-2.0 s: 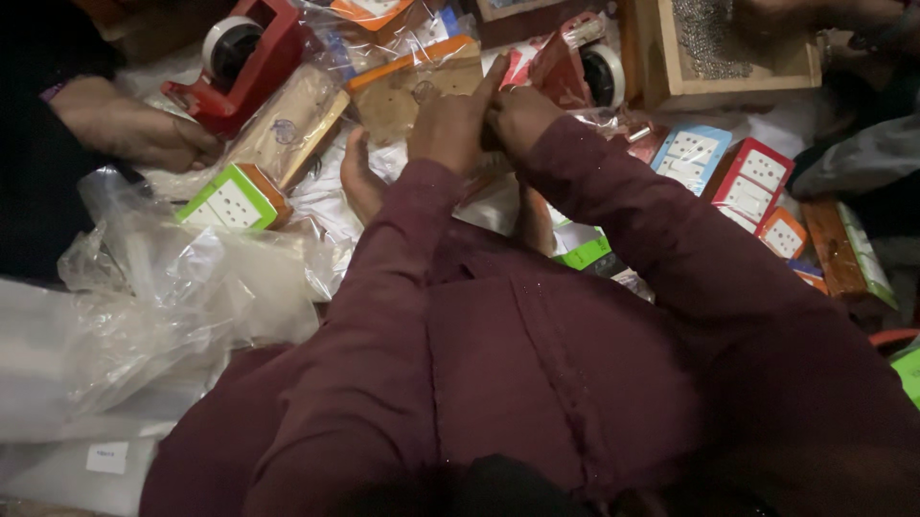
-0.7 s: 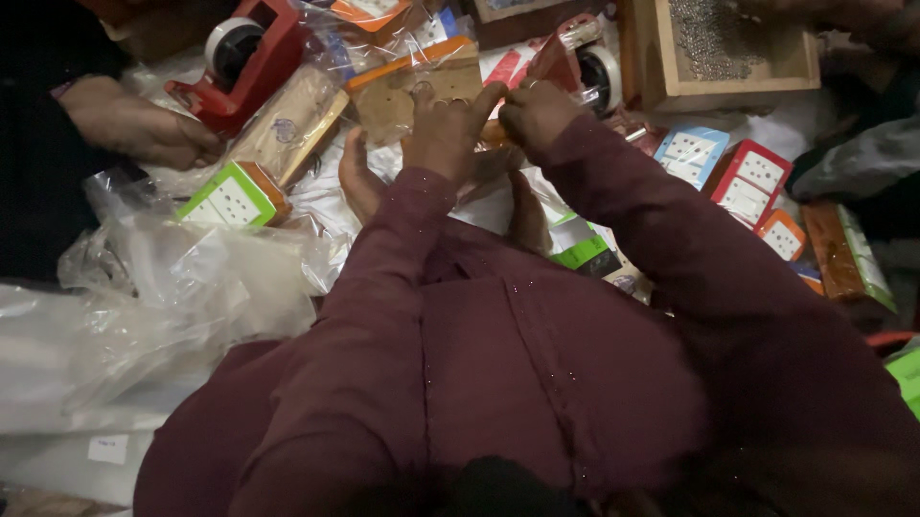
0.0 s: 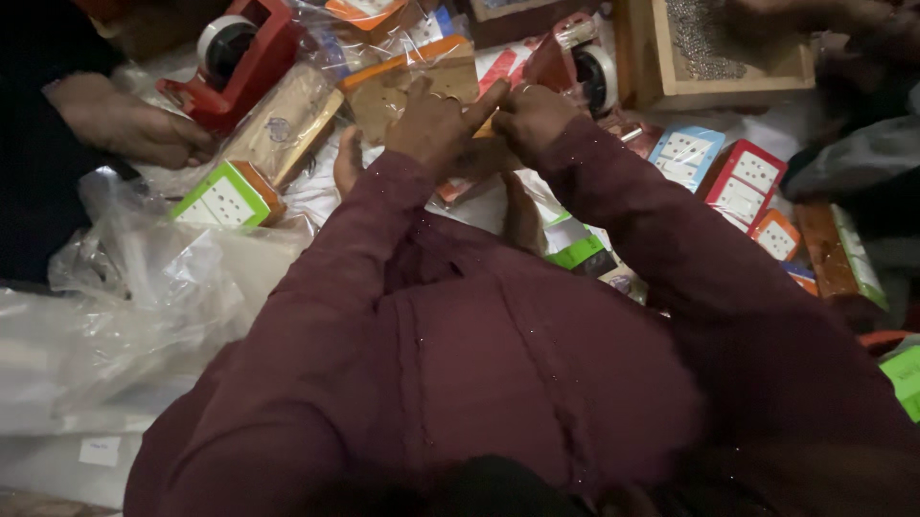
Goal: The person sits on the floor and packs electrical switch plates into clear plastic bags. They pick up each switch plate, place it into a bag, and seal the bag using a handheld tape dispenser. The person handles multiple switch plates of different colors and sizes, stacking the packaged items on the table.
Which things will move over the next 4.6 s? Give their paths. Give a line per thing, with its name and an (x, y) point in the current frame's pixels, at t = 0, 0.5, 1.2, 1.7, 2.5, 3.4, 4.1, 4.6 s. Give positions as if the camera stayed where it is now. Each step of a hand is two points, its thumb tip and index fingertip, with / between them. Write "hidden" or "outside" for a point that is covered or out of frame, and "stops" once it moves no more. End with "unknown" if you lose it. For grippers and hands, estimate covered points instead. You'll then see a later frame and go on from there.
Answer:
green-faced wooden switch board in clear plastic bag: (471, 144) (458, 142) (462, 140) (459, 147) (479, 142) (485, 143) (484, 142) (497, 95)
left hand: (473, 146)/(502, 80) (428, 141)/(465, 76) (508, 114)/(503, 75) (494, 144)/(492, 72) (497, 136)/(493, 57) (508, 143)/(495, 63) (498, 137)/(452, 61) (501, 116)/(480, 41)
right hand: (505, 136)/(507, 128) (506, 147)/(504, 137) (511, 160)/(495, 142) (539, 152)/(526, 138) (631, 123)/(641, 120) (544, 115)/(544, 119) (514, 128)/(531, 137) (526, 125)/(520, 64)

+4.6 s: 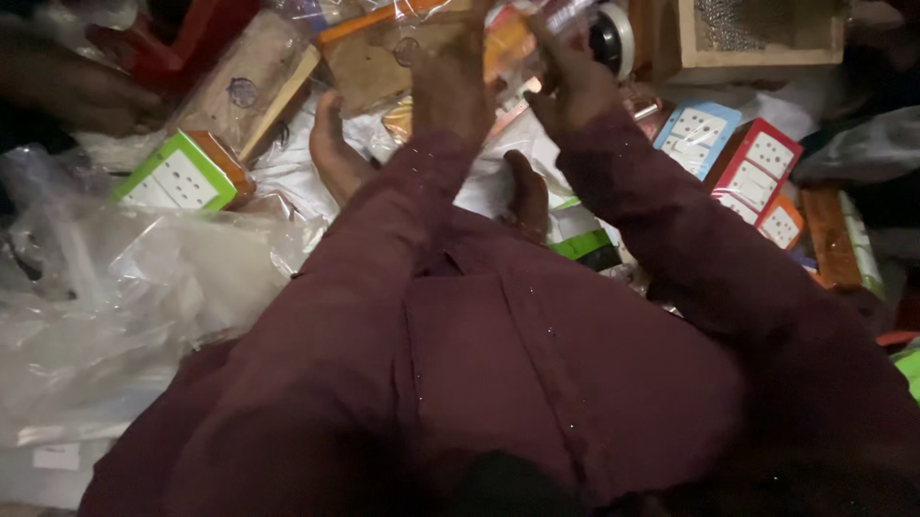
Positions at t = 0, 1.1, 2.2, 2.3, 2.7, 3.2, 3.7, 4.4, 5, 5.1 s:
green-faced wooden switch board in clear plastic bag: (496, 60) (498, 69) (510, 70) (511, 71) (513, 67) (510, 61) (504, 59) (504, 64) stops
left hand: (499, 84)/outside (429, 141)/(441, 60) (471, 133)/(482, 58) (471, 129)/(484, 55) (471, 129)/(482, 54) (480, 122)/(479, 42) (464, 97)/outside (461, 113)/(434, 2) (492, 104)/(444, 1) (493, 100)/(446, 3)
right hand: (527, 97)/(525, 25) (566, 77)/(590, 22) (663, 113)/(653, 111) (656, 118)/(650, 112) (617, 177)/(613, 168) (481, 111)/(492, 129) (474, 96)/(494, 106) (594, 4)/(602, 2) (483, 75)/(517, 44) (479, 93)/(527, 64)

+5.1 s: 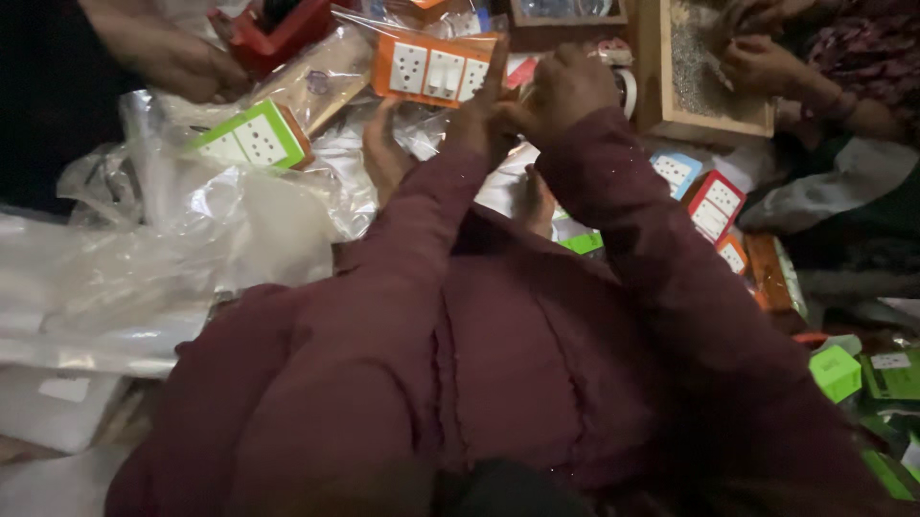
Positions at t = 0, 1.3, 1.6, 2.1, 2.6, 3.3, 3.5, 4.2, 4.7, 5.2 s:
green-faced wooden switch board in clear plastic bag: (535, 98) (544, 85) (541, 82) (546, 89) (532, 78) stops
left hand: (516, 125)/(498, 41) (530, 113)/(506, 43) (536, 112)/(527, 59) (555, 74)/(556, 66) (553, 92)/(534, 26) (547, 102)/(508, 8) (543, 100)/outside (539, 73)/(540, 45) (545, 100)/(533, 37) (545, 114)/(538, 29)
right hand: (511, 113)/(552, 96) (583, 55)/(604, 38) (615, 46)/(640, 21) (599, 67)/(601, 77) (561, 61)/(569, 65) (575, 86)/(535, 76) (580, 86)/(553, 54) (556, 71)/(565, 70) (549, 92)/(537, 78) (550, 113)/(536, 74)

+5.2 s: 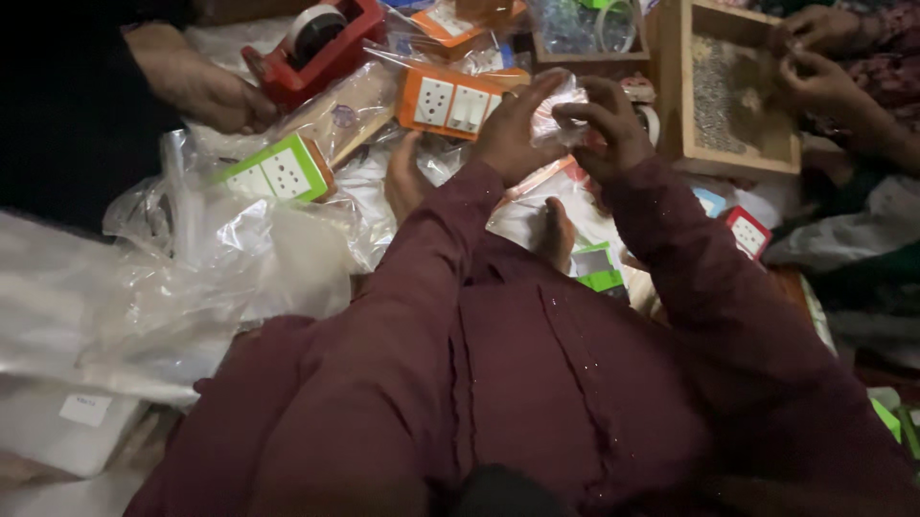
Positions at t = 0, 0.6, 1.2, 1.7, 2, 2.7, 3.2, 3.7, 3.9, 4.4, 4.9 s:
left hand: (567, 149)/(564, 67) (555, 137)/(557, 82) (546, 116)/(501, 27) (540, 125)/(512, 30) (548, 123)/(559, 75) (561, 138)/(569, 124) (562, 129)/(569, 113) (559, 126)/(566, 111) (562, 136)/(572, 118) (572, 145)/(579, 117) (550, 118)/(545, 71)
right hand: (573, 147)/(560, 110) (566, 125)/(561, 113) (566, 111)/(554, 84) (555, 121)/(550, 105) (567, 123)/(564, 118) (652, 166)/(645, 165) (640, 215)/(651, 212) (636, 241)/(638, 236) (623, 211)/(620, 210) (573, 123)/(585, 144) (550, 140)/(549, 155)

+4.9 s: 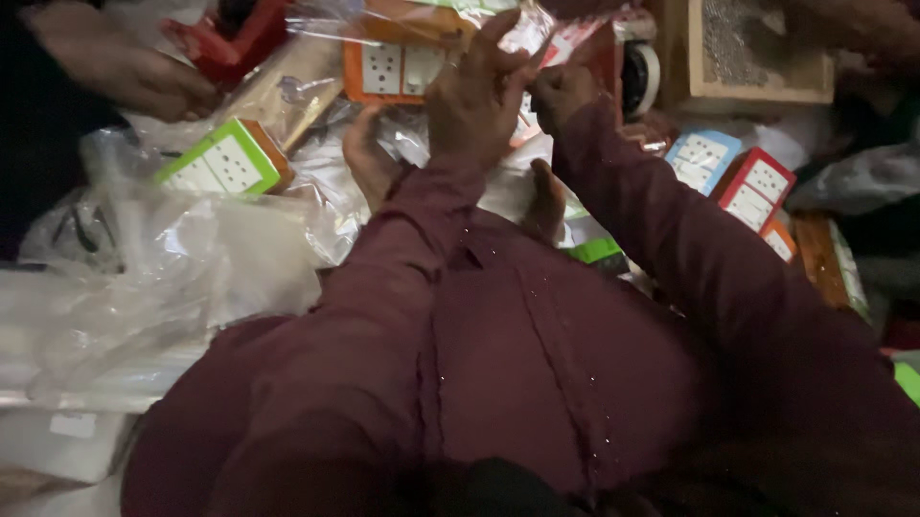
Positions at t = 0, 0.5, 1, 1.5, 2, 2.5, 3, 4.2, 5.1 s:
green-faced wooden switch board in clear plastic bag: (520, 50) (545, 82) (540, 62) (526, 61) (529, 57) (532, 65) (523, 58) (533, 60) (515, 72)
left hand: (521, 68)/(506, 12) (507, 95)/(459, 87) (564, 113)/outside (556, 92)/outside (552, 79)/(488, 2) (551, 76)/(493, 24) (543, 64)/(486, 7) (548, 68)/outside (524, 37)/outside
right hand: (533, 90)/(534, 107) (563, 51)/(537, 62) (557, 111)/(588, 69) (616, 80)/(614, 73) (649, 134)/(651, 116) (650, 189)/(647, 162) (615, 143)/(601, 131) (526, 125)/(567, 49) (543, 85)/(534, 44)

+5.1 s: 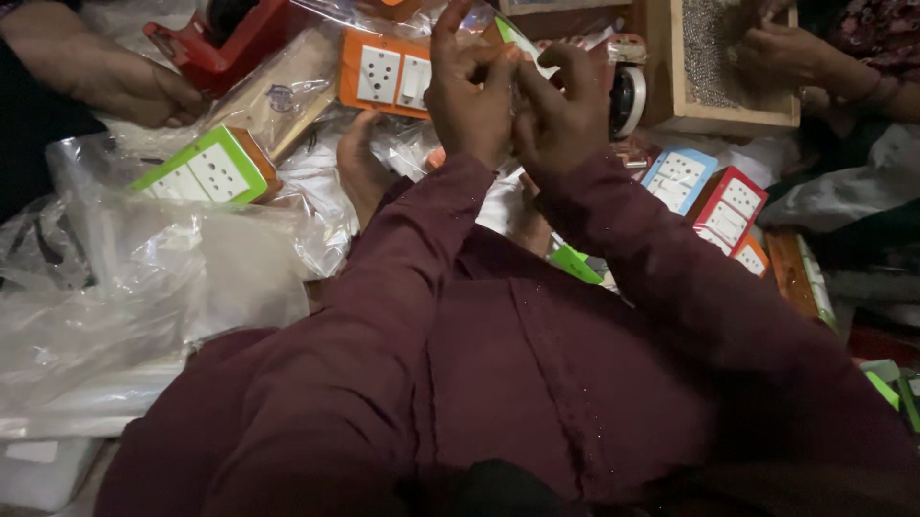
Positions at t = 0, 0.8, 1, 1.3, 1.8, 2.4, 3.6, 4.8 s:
green-faced wooden switch board in clear plastic bag: (506, 89) (522, 123) (528, 124) (520, 128) (525, 141) (526, 137) (557, 107) (512, 158)
left hand: (515, 56)/(464, 2) (546, 154)/(549, 65) (564, 143)/(568, 71) (565, 163)/(600, 133) (569, 184)/(614, 183) (586, 182)/(624, 181) (538, 170)/(526, 72) (504, 175)/(545, 121)
right hand: (534, 102)/(526, 63) (655, 99)/(657, 101) (625, 132)/(613, 132) (651, 147)/(635, 142) (605, 192)/(595, 191) (594, 139)/(588, 167) (611, 92)/(615, 94) (627, 154)/(625, 139)

